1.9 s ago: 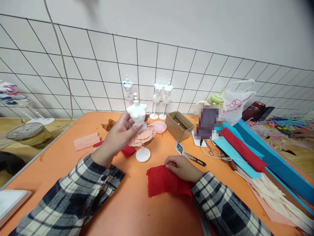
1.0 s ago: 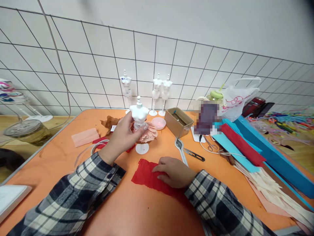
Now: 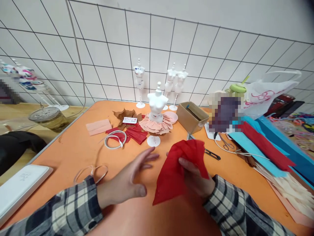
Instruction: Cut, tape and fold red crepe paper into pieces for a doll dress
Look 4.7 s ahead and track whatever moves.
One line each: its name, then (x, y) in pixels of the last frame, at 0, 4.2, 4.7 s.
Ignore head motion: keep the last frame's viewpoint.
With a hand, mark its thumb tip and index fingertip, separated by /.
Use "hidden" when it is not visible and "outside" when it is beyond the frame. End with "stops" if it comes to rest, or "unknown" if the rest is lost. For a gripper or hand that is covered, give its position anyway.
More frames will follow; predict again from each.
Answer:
red crepe paper rectangle: (179, 169) (164, 160) (164, 160)
roll of white double-sided tape: (115, 140) (135, 197) (166, 183)
white strip of tape backing: (91, 172) (164, 148) (216, 94)
left hand: (146, 188)/(155, 151) (141, 219)/(148, 217) (167, 210)/(176, 206)
right hand: (178, 160)/(175, 158) (173, 175)/(181, 181) (215, 98)/(209, 98)

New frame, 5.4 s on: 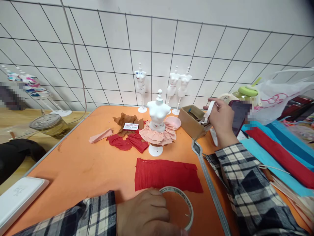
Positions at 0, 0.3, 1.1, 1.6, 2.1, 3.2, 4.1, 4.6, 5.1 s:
white mini mannequin with pink ruffled skirt: (158, 125) (158, 125) (158, 125) (158, 125) (158, 125) (162, 115) stops
red crepe paper rectangle: (167, 176) (167, 176) (167, 176) (167, 176) (167, 176) (160, 171) (169, 174) stops
roll of white double-sided tape: (174, 211) (173, 208) (173, 206) (172, 206) (160, 181) (162, 198) (168, 157) (152, 163) (152, 162)
white strip of tape backing: (210, 111) (194, 116) (196, 122) hidden hidden hidden hidden hidden hidden
left hand: outside outside/(184, 235) (174, 231)/(187, 229) (173, 230)/(189, 229) (152, 185)/(156, 168) (155, 214)/(164, 209) (143, 173)/(146, 174) (150, 167)/(156, 162) (159, 174)/(162, 170)
right hand: (213, 106)/(207, 102) (207, 110)/(206, 105) (200, 113)/(197, 108) (193, 114)/(194, 106) (179, 158)/(178, 162) (164, 156)/(162, 141) (173, 173)/(167, 170) (169, 174)/(161, 161) (166, 172)/(164, 170)

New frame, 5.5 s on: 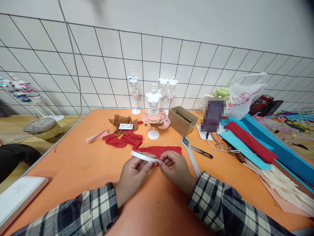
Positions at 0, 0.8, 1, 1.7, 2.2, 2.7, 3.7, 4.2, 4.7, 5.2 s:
roll of white double-sided tape: (145, 157) (136, 145) (135, 139) (129, 146) (130, 148) (131, 149) (132, 155) stops
black thread snips: (202, 153) (202, 153) (202, 153) (188, 157) (178, 160) (160, 168) (161, 172) (160, 171) (159, 171) (161, 173)
left hand: (152, 162)/(154, 160) (147, 149)/(145, 147) (152, 159)/(146, 145) (147, 154)/(141, 141) (149, 157)/(142, 140) (151, 158)/(143, 145) (154, 163)/(141, 141) stops
right hand: (159, 164)/(160, 165) (156, 170)/(159, 172) (155, 170)/(158, 173) (194, 147)/(194, 147) (176, 155)/(173, 150) (159, 170)/(159, 175) (156, 176)/(157, 177) (157, 176)/(158, 178) (156, 177)/(158, 181) (156, 178)/(159, 180)

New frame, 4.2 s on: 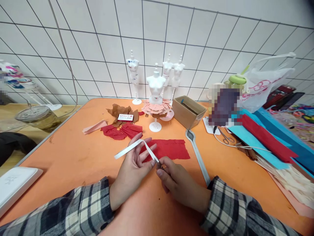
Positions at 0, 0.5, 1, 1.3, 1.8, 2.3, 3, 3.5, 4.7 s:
roll of white double-sided tape: (129, 149) (130, 150) (130, 150) (130, 150) (130, 149) (128, 146) (131, 150) (131, 152) (133, 155)
left hand: (155, 159)/(140, 133) (157, 159)/(140, 133) (156, 159)/(140, 133) (156, 159)/(142, 133) (157, 159)/(143, 133) (155, 157)/(141, 130) (159, 163)/(143, 132) (160, 164)/(142, 132) (162, 170)/(146, 135)

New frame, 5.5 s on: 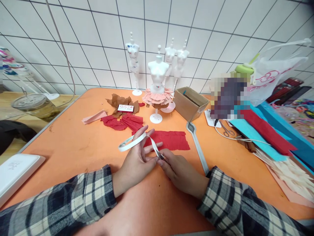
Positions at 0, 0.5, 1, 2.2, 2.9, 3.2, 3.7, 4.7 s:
roll of white double-sided tape: (132, 142) (132, 140) (137, 134) (134, 136) stops
left hand: (162, 158)/(146, 124) (159, 151)/(148, 125) (158, 145)/(151, 135) (155, 146)/(148, 135) (156, 146)/(147, 134) (157, 147)/(150, 132) (158, 147)/(150, 130) (158, 148)/(145, 127)
right hand: (158, 163)/(159, 165) (160, 162)/(160, 161) (161, 160)/(164, 164) (161, 158)/(164, 165) (161, 159)/(163, 166) (161, 158)/(164, 166) stops

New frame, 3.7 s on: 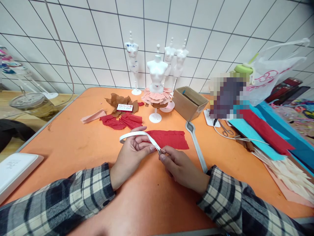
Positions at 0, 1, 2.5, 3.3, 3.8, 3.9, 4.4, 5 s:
black thread snips: (162, 153) (163, 152) (164, 155) (163, 155) (166, 154) (166, 154) (165, 156) (175, 150)
left hand: (156, 146)/(149, 129) (157, 147)/(144, 126) (156, 148)/(143, 124) (157, 149)/(144, 126) (155, 148)/(144, 124) (156, 148)/(145, 124) (158, 153)/(145, 125) (157, 150)/(143, 124)
right hand: (160, 156)/(163, 163) (161, 155)/(162, 161) (159, 159)/(162, 163) (160, 158)/(161, 164) (161, 158)/(166, 162) (161, 157)/(165, 162) (159, 159)/(161, 164) (163, 153)/(162, 152)

